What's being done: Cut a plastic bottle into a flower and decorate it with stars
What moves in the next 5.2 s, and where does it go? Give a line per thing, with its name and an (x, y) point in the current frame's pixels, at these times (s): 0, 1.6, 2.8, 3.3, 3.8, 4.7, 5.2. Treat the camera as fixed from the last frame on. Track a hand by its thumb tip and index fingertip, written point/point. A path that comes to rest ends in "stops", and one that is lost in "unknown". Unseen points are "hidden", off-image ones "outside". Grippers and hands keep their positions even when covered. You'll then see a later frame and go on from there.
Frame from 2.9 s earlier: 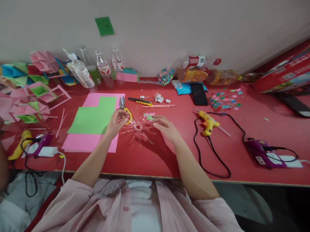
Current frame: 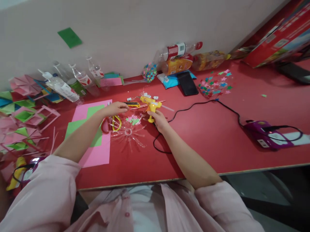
yellow hot glue gun: (152, 105) hidden (156, 113) (156, 113) (154, 111) (159, 91) (117, 108)
clear plastic bottle flower: (128, 132) (128, 132) (117, 116) (127, 124) stops
pile of pink and green paper stars: (134, 120) (134, 120) (122, 148) (130, 146) stops
left hand: (126, 110)/(128, 110) (119, 126)/(118, 127) (112, 125)/(111, 117) (120, 126)/(118, 120) (119, 122)/(117, 117) (98, 117)/(97, 116) (136, 128)/(136, 126)

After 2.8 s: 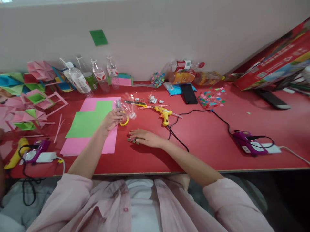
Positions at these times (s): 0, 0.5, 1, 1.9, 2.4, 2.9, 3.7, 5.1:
yellow hot glue gun: (164, 113) (164, 113) (163, 111) (172, 94) (143, 100) (142, 108) (152, 106) (169, 102)
clear plastic bottle flower: (129, 111) (136, 119) stops
left hand: (124, 118)/(123, 111) (129, 121)/(128, 115) (128, 117)/(127, 113) (116, 108)/(116, 106) (151, 121)/(148, 121) (148, 127)/(147, 126) (147, 126)/(146, 126) (137, 140)/(136, 142)
right hand: (136, 137)/(131, 136) (151, 114)/(151, 118) (161, 109)/(161, 116) (166, 103)/(167, 106) (146, 109)/(148, 113) (158, 110)/(158, 109) (145, 117)/(142, 115) (159, 109)/(159, 107)

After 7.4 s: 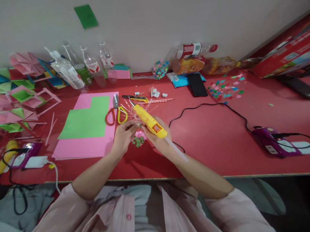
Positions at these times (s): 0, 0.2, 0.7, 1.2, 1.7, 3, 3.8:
yellow hot glue gun: (150, 122) (152, 120) (157, 117) (150, 123) (150, 122) (169, 105) (159, 119)
small green paper star: (139, 125) (141, 125) (137, 122) (123, 112) (124, 113) (125, 112) (136, 120)
left hand: (140, 124)/(139, 125) (139, 124)/(139, 123) (135, 123)/(134, 126) (123, 114)/(123, 116) (124, 116)/(125, 118) (123, 114)/(124, 116) (135, 121)/(134, 123)
right hand: (143, 126)/(145, 125) (143, 125)/(143, 122) (147, 124)/(147, 120) (144, 127)/(144, 129) (143, 126)/(142, 130) (163, 106)/(160, 113) (162, 114)/(160, 114)

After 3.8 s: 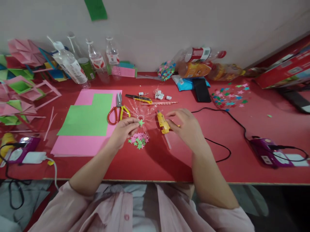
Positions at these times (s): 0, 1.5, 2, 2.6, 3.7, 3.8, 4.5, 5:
small green paper star: (141, 122) (147, 113) (146, 114) (145, 117) (143, 119) stops
left hand: (139, 124)/(138, 125) (141, 121)/(140, 111) (143, 122)/(145, 114) (141, 127)/(143, 116) (138, 120)/(143, 120) stops
right hand: (167, 118)/(165, 118) (149, 112)/(150, 114) (147, 114)/(146, 116) (148, 117)/(147, 118) (145, 119)/(145, 119) (145, 119)/(144, 119) (146, 115)/(146, 118) (145, 115)/(146, 118)

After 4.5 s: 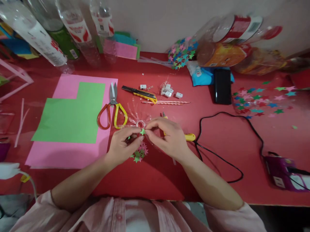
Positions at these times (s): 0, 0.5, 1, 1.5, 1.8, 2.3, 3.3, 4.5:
small green paper star: (143, 131) (142, 130) (141, 129) (140, 129) (139, 128) (139, 128) (140, 127) (137, 123)
left hand: (141, 136)/(142, 135) (141, 132)/(142, 134) (139, 130)/(140, 131) (137, 129)/(138, 130) (137, 127)/(136, 130) (138, 125)/(137, 128) (137, 126)/(138, 127) (123, 120)/(125, 119)
right hand: (147, 129)/(147, 133) (146, 129)/(147, 133) (144, 128)/(146, 132) (143, 128)/(145, 133) (142, 128)/(144, 134) (141, 129)/(143, 134) (145, 125)/(147, 132) (153, 129)/(153, 126)

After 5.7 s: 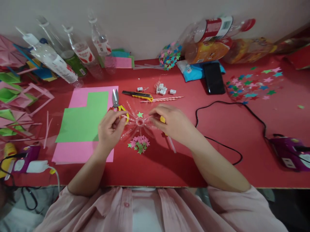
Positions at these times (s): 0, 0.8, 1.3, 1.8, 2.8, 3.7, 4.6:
yellow hot glue gun: (164, 122) (164, 122) (164, 122) (164, 122) (187, 119) (160, 139) (162, 141)
small green paper star: hidden (132, 126) (130, 134) (128, 134) (130, 133) (129, 128) (131, 127)
left hand: (123, 118)/(128, 114) (132, 123)/(133, 111) (133, 127)/(133, 132) (129, 136)/(125, 137) (130, 135)/(128, 136) (129, 131)/(129, 134) (128, 131)/(129, 133)
right hand: (151, 117)/(151, 119) (139, 127)/(137, 126) (140, 128)/(140, 134) (148, 134)/(147, 134) (178, 127)/(173, 121) (153, 147)/(146, 140) (153, 150)/(146, 140)

